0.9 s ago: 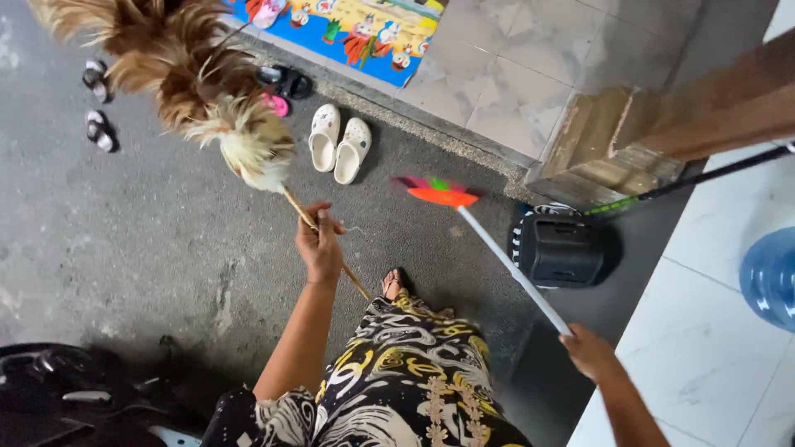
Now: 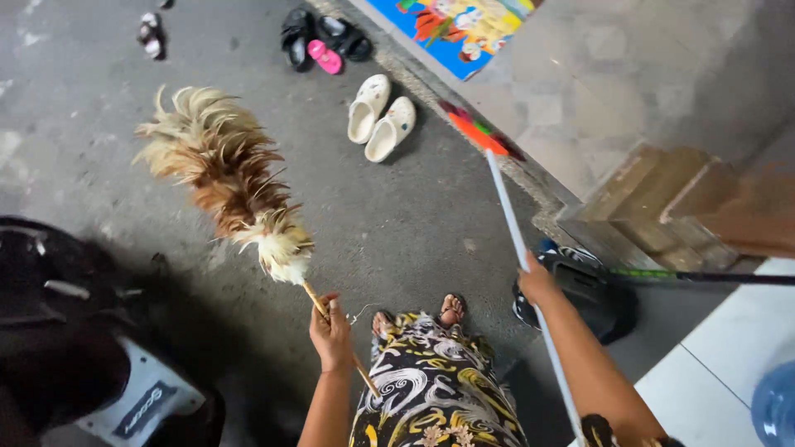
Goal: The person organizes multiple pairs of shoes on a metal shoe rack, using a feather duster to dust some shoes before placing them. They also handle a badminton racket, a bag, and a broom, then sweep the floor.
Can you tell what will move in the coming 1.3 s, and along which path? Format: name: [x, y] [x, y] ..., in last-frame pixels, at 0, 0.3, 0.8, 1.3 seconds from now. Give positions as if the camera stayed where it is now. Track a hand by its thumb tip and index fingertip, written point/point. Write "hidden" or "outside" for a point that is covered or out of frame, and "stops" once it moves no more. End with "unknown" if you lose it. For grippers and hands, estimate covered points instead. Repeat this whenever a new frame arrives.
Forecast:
brown and cream feather duster: [248, 205] [230, 229] [197, 281] [136, 291]
broom with orange head and gray handle: [519, 246] [456, 262] [540, 281] [487, 280]
left hand: [334, 303]/[338, 297] [326, 320]/[328, 313] [303, 356]/[305, 349] [263, 359]/[263, 351]
right hand: [519, 272]/[524, 253] [472, 290]/[475, 275] [540, 313]/[540, 301] [511, 342]/[512, 317]

